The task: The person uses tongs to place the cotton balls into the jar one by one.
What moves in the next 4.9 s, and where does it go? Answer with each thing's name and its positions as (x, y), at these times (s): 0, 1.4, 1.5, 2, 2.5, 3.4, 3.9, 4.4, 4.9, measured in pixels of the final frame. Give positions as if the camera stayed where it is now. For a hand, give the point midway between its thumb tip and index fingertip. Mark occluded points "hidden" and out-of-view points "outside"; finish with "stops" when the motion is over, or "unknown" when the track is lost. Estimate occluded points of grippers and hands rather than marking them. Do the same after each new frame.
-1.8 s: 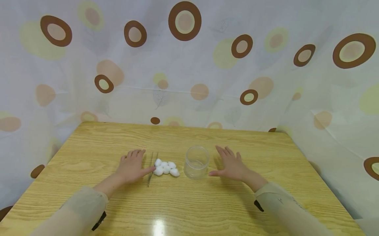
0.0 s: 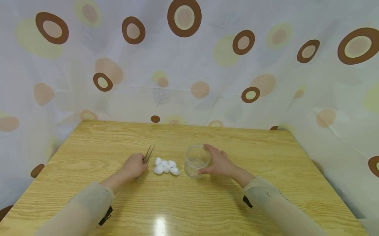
metal tongs: (147, 157) (142, 146) (142, 146) (141, 154) (143, 158) (144, 160) (141, 156) (144, 150) (148, 145)
white cotton ball: (158, 161) (158, 161) (158, 161) (158, 161) (158, 161) (158, 161) (157, 157) (160, 151) (164, 144)
left hand: (151, 164) (146, 149) (146, 148) (147, 154) (148, 157) (148, 159) (146, 156) (148, 152) (152, 146)

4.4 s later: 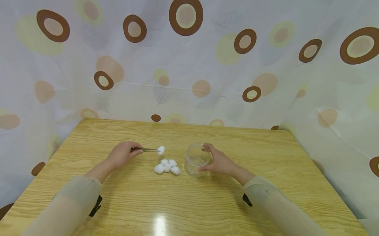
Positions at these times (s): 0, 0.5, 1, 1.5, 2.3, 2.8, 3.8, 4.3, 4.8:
metal tongs: (145, 149) (148, 144) (153, 141) (164, 138) (181, 139) (184, 140) (185, 142) (178, 140) (164, 142)
white cotton ball: (161, 150) (165, 144) (169, 142) (180, 139) (196, 140) (199, 143) (195, 159) (194, 168) (194, 168)
left hand: (149, 151) (153, 145) (156, 143) (167, 139) (183, 140) (186, 141) (186, 143) (181, 140) (167, 143)

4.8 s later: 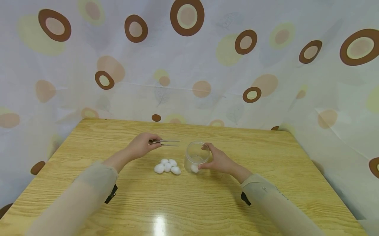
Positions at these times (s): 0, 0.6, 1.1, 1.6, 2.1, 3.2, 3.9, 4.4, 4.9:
metal tongs: (164, 142) (151, 148) (144, 153) (144, 162) (146, 165) (143, 161) (148, 153) (155, 145) (164, 141)
white cotton ball: (159, 168) (159, 168) (159, 168) (159, 168) (159, 168) (159, 164) (165, 156) (172, 148) (181, 144)
left hand: (168, 142) (156, 148) (150, 153) (149, 162) (150, 165) (147, 160) (152, 153) (159, 146) (168, 142)

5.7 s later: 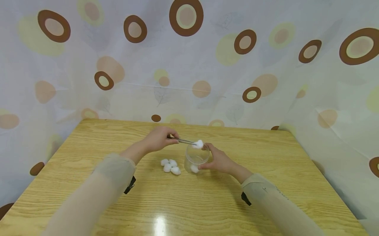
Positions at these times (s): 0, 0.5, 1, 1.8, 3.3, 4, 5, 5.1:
metal tongs: (182, 140) (184, 144) (182, 143) (159, 145) (150, 161) (147, 152) (150, 141) (151, 141)
white cotton ball: (198, 144) (200, 148) (196, 157) stops
white cotton ball: (164, 162) (164, 162) (164, 162) (164, 162) (164, 163) (162, 153) (167, 141) (168, 141)
left hand: (184, 141) (186, 144) (184, 144) (163, 145) (154, 161) (151, 152) (155, 143) (156, 142)

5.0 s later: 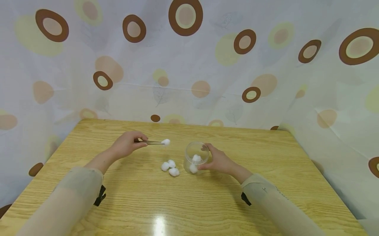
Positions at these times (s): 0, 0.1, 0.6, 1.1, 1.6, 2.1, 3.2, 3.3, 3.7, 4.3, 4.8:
metal tongs: (149, 142) (151, 142) (158, 140) (167, 140) (178, 142) (182, 144) (157, 149) (154, 150) (149, 157) (151, 164) (151, 165)
white cotton ball: (166, 142) (167, 141) (174, 140) (183, 141) (193, 144) (197, 146) (188, 161) stops
left hand: (154, 143) (155, 142) (162, 141) (171, 141) (180, 142) (184, 144) (161, 149) (159, 151) (153, 157) (156, 163) (156, 163)

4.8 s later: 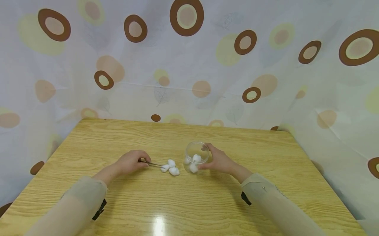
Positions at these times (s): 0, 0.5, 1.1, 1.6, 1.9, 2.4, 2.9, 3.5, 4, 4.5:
metal tongs: (152, 164) (149, 158) (150, 152) (153, 148) (156, 145) (167, 141) (177, 141) (183, 143) (186, 145) (187, 147)
white cotton ball: (165, 168) (163, 162) (166, 154) (169, 151) (172, 148) (182, 143) (193, 144) (197, 146) (200, 150) (201, 151)
left hand: (156, 162) (154, 157) (154, 151) (157, 148) (161, 146) (170, 142) (180, 141) (185, 143) (188, 145) (189, 147)

